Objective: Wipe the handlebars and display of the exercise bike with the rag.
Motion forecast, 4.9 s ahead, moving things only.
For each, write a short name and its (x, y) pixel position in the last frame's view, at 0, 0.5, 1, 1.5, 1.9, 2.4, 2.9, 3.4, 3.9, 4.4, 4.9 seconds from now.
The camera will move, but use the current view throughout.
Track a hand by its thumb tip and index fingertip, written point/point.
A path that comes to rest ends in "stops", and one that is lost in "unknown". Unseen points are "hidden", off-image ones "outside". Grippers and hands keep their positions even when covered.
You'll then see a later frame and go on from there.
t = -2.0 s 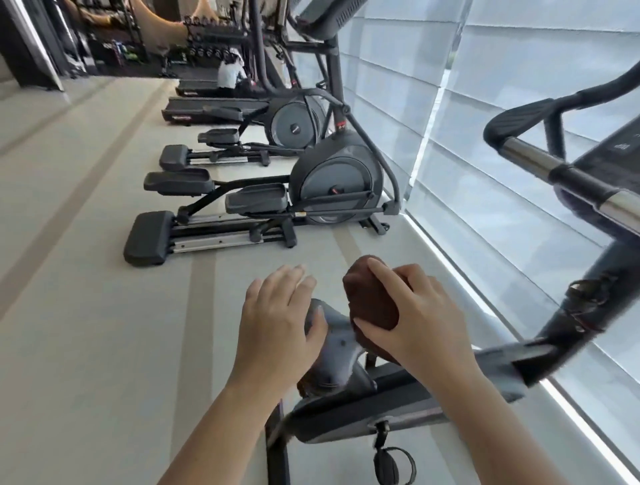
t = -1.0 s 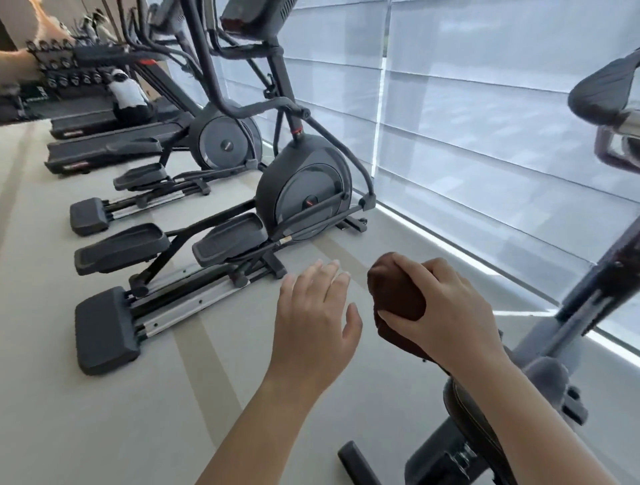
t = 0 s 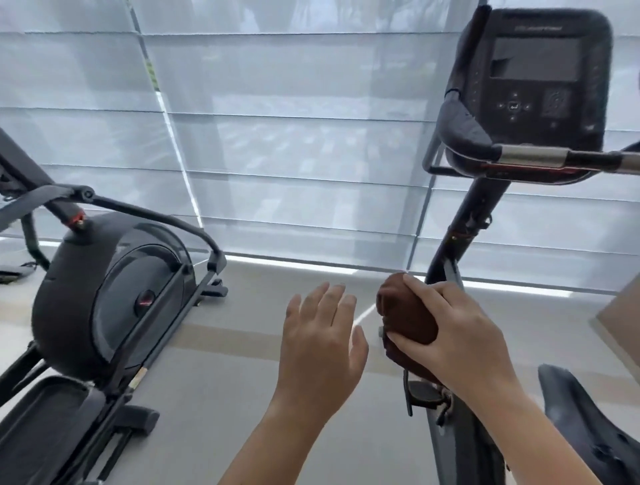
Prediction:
brown cloth rag: (408, 322) (447, 214) (564, 172) (608, 142) (585, 158) (579, 159) (538, 157) (507, 155) (504, 154) (509, 153) (520, 153)
left hand: (354, 331)/(350, 301) (419, 209)/(422, 189) (521, 164)/(535, 148) (542, 164)/(555, 146) (539, 161)/(548, 146) (529, 149)/(530, 142) (509, 143)/(510, 136) (479, 152)/(480, 144) (466, 149)/(460, 141) stops
right hand: (391, 339)/(405, 279) (432, 227)/(452, 189) (543, 181)/(584, 145) (588, 159)/(600, 116) (567, 170)/(585, 144) (567, 172)/(578, 139) (522, 165)/(518, 139) (490, 161)/(488, 137) (487, 162)/(489, 138) (488, 157)/(485, 138) (495, 147)/(488, 141)

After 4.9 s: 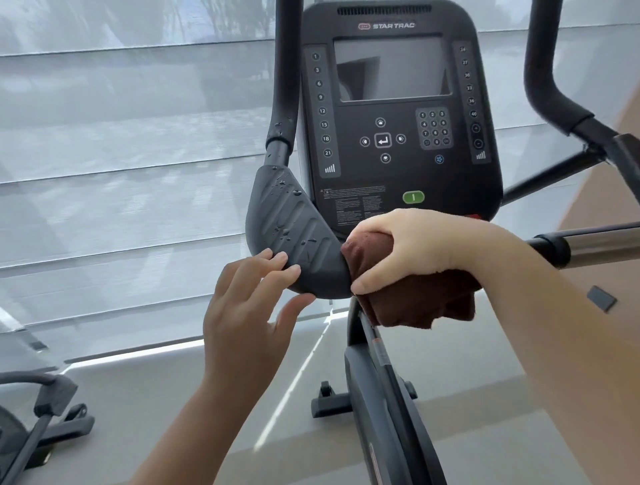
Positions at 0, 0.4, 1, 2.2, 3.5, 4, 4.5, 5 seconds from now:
brown cloth rag: (402, 284) (389, 276) (279, 256) (269, 203) (288, 225) (281, 219) (260, 154) (266, 136)
left hand: (303, 283)/(287, 270) (306, 288)/(293, 270) (243, 244)/(249, 209) (223, 225)/(229, 194) (252, 234)/(262, 201) (244, 214)/(259, 195) (248, 156)/(260, 138) (270, 127)/(286, 103)
right hand: (350, 286)/(341, 250) (367, 285)/(373, 234) (254, 280)/(248, 212) (246, 177)/(242, 152) (276, 198)/(270, 171) (271, 199)/(265, 169) (257, 135)/(259, 110) (265, 120)/(267, 97)

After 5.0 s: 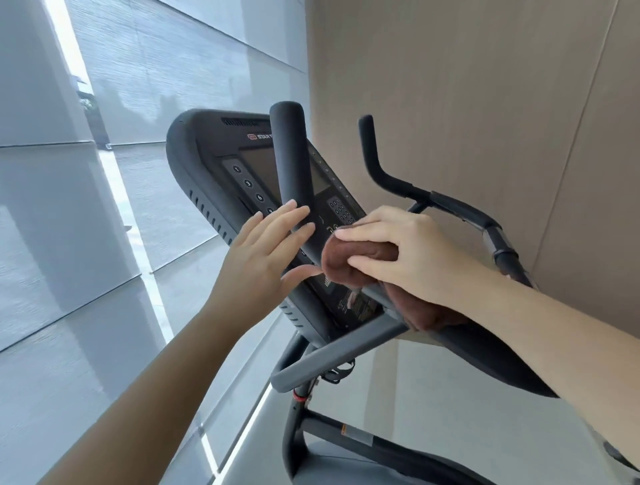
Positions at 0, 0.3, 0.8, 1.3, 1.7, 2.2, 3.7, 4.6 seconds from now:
brown cloth rag: (378, 272) (424, 303) (399, 289) (381, 286) (342, 254) (343, 253) (352, 262) (452, 307)
left hand: (317, 263)/(307, 229) (315, 248)/(304, 226) (305, 252)/(308, 227) (303, 236)/(303, 196) (297, 228)/(305, 195) (298, 230)/(304, 197) (298, 228)/(308, 194) (347, 283)/(331, 237)
right hand: (350, 256)/(333, 228) (395, 293)/(368, 274) (370, 282)/(339, 260) (354, 267)/(342, 241) (326, 219)/(346, 198) (324, 236)/(349, 216) (341, 246)/(349, 222) (412, 291)/(387, 278)

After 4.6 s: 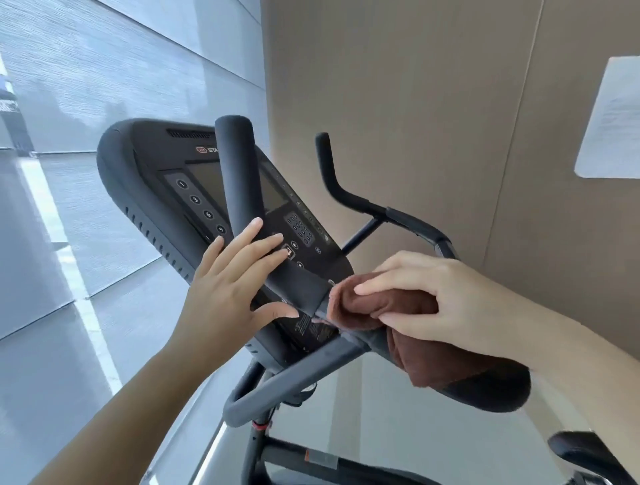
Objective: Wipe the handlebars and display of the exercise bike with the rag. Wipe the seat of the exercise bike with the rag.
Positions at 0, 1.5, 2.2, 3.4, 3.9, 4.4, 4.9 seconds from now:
brown cloth rag: (405, 325) (494, 364) outside outside (599, 440) (569, 441) outside
left hand: (300, 304)/(284, 255) (397, 375)/(381, 321) outside (590, 465)/(575, 436) (563, 466)/(547, 436) (543, 473)/(525, 445) (602, 477)/(580, 444)
right hand: (366, 311)/(341, 298) (463, 350)/(440, 327) outside outside (587, 440)/(576, 423) (565, 453)/(552, 441) outside/(627, 441)

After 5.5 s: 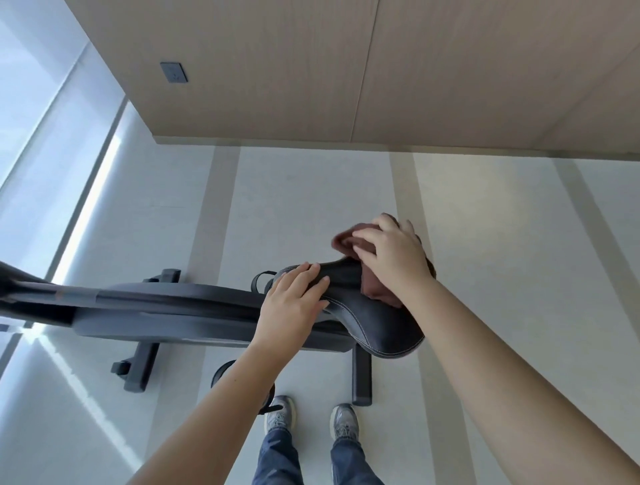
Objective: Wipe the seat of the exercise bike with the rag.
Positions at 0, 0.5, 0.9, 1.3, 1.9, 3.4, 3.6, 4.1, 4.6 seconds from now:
brown cloth rag: (374, 262) (380, 252) (394, 264) (411, 295) (412, 287) (389, 322) (376, 313) (325, 292) (307, 287)
left hand: (318, 306)/(321, 282) (317, 307)/(320, 284) (317, 305)/(320, 285) (318, 302)/(320, 284) (320, 304)/(322, 286) (302, 296)/(312, 273) (297, 295)/(311, 273) (251, 286)/(260, 264) (213, 295)/(223, 278)
right hand: (357, 240)/(354, 228) (369, 226)/(367, 214) (383, 239)/(380, 227) (404, 287)/(400, 269) (404, 273)/(399, 256) (394, 309)/(401, 299) (368, 298)/(371, 290) (308, 278)/(313, 268) (302, 276)/(305, 267)

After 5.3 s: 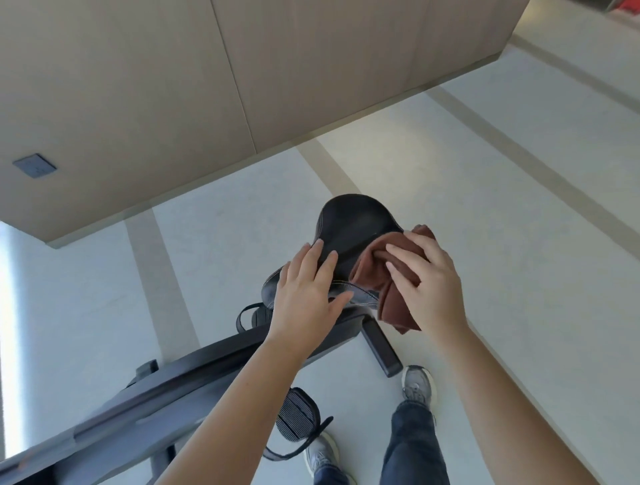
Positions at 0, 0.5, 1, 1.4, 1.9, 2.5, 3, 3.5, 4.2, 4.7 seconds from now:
brown cloth rag: (392, 276) (389, 230) (388, 211) (373, 202) (357, 202) (353, 197) (340, 201) (329, 208) (300, 249) (341, 196)
left hand: (344, 294)/(328, 255) (372, 296)/(342, 255) (375, 291)/(347, 247) (376, 291)/(347, 251) (379, 295)/(348, 255) (392, 254)/(340, 263) (383, 239)/(333, 251) (385, 238)/(337, 247) stops
right hand: (390, 262)/(388, 245) (378, 216)/(367, 200) (377, 212)/(363, 198) (359, 204)/(344, 196) (340, 212)/(325, 213) (352, 208)/(328, 216) (338, 217)/(328, 223) (329, 221)/(323, 228) (294, 262)/(273, 271) (332, 209)/(320, 205)

